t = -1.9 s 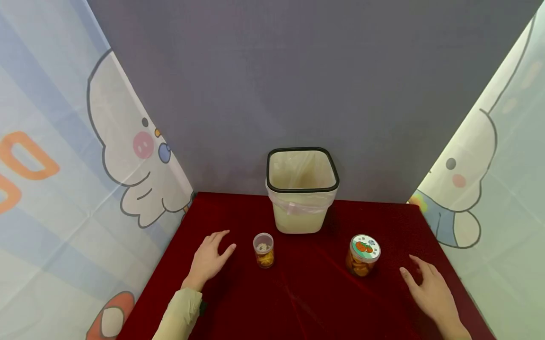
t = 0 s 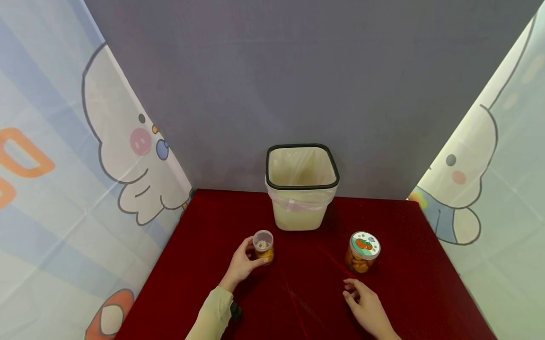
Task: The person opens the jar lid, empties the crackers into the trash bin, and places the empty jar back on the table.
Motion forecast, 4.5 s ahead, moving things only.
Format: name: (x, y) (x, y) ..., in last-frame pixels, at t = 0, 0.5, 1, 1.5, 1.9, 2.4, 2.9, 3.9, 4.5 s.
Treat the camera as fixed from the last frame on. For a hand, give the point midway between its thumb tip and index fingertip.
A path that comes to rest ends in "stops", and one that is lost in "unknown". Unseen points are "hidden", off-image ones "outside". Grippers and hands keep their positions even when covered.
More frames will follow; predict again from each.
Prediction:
small clear cracker jar: (264, 249) (264, 249) (263, 248) (265, 252) (276, 256) (294, 264) (302, 269) stops
translucent round jar lid: (263, 239) (263, 239) (262, 240) (265, 242) (276, 246) (295, 255) (305, 261) stops
left hand: (260, 251) (263, 251) (265, 251) (267, 253) (279, 257) (298, 267) (308, 272) (310, 270) (310, 275)
right hand: (346, 294) (339, 290) (329, 279) (318, 276) (308, 270) (311, 262) (308, 267) (305, 269) (304, 271)

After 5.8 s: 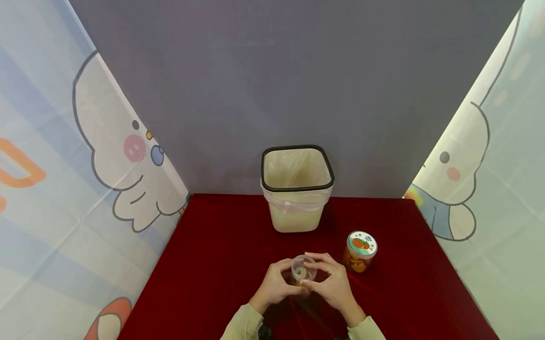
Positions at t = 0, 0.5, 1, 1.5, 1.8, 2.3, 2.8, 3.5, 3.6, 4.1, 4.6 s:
left hand: (308, 281) (305, 276) (306, 273) (307, 273) (305, 274) (304, 273) (304, 272) (304, 273) (304, 274) (304, 275) (303, 271)

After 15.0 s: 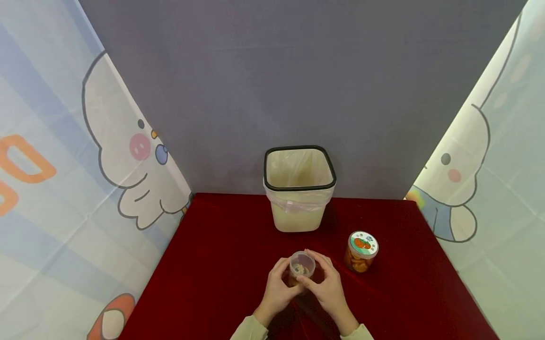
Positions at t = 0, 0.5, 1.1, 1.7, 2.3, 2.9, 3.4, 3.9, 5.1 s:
translucent round jar lid: (302, 264) (304, 263) (303, 263) (304, 260) (306, 265) (303, 266) (305, 262) (305, 263) (317, 258)
right hand: (303, 270) (308, 269) (313, 271) (305, 266) (309, 271) (311, 270) (309, 267) (310, 268) (322, 265)

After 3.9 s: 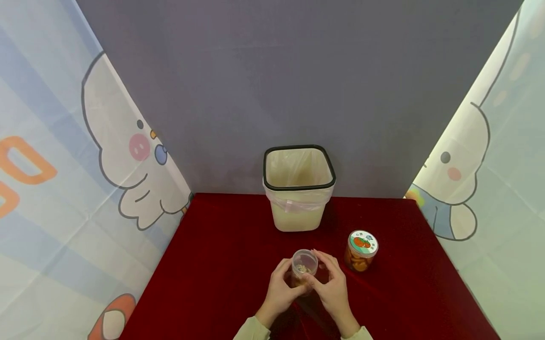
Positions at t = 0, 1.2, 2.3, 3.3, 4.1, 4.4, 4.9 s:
small clear cracker jar: (302, 273) (293, 269) (287, 269) (289, 271) (287, 269) (279, 260) (264, 243)
translucent round jar lid: (305, 263) (317, 257) (325, 261) (324, 269) stops
left hand: (307, 276) (297, 272) (290, 274) (292, 277) (289, 273) (281, 264) (265, 246)
right hand: (309, 267) (322, 264) (329, 271) (327, 280) (329, 278) stops

